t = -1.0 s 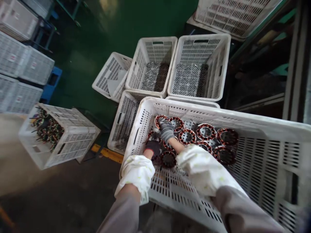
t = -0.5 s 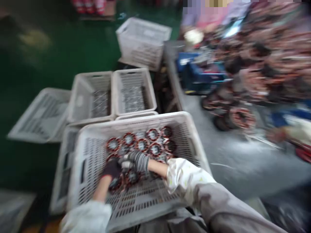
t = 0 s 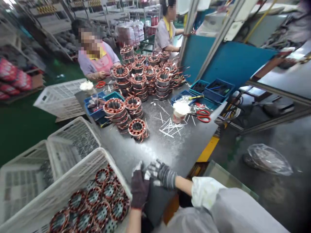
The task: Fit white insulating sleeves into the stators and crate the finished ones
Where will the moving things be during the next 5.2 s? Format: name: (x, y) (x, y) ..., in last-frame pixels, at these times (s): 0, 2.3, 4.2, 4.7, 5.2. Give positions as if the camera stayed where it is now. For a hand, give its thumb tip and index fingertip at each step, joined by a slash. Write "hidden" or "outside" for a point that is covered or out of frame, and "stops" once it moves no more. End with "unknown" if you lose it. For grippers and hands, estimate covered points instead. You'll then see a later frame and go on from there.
black and green marker pen: hidden (238, 87) (64, 222) (70, 221) (67, 220)
left hand: (145, 173)/(141, 164) (166, 135)/(162, 131) outside outside outside
right hand: (155, 183)/(148, 172) (231, 82)/(226, 90) (58, 220)/(64, 220) (64, 223)/(68, 222) (65, 218)/(69, 223)

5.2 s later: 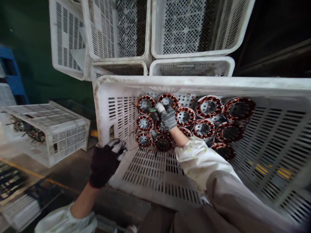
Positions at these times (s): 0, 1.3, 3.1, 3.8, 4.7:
black and green marker pen: (155, 109) (147, 142) (167, 144) (168, 138) (169, 129)
right hand: (156, 107)/(154, 113) (147, 141)/(147, 140) (166, 144)/(165, 143) unknown

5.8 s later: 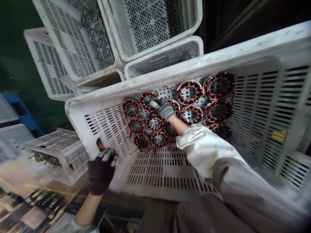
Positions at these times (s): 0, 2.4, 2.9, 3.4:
black and green marker pen: (153, 106) (179, 129) (198, 115) (208, 107)
right hand: (151, 103)/(151, 101) (177, 129)/(177, 127) (194, 116)/(193, 115) (205, 106)/(202, 106)

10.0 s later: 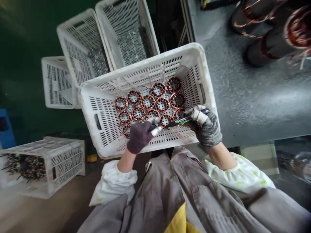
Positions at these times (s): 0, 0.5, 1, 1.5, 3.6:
black and green marker pen: (186, 119) (210, 170) (285, 86) hidden hidden
copper-wound stator: hidden (297, 26) (297, 26) (263, 70) (137, 126)
copper-wound stator: hidden (261, 53) (261, 53) hidden (170, 116)
left hand: (158, 126)/(150, 123) (215, 183)/(203, 175) outside (274, 88)/(269, 76) (133, 124)/(132, 121)

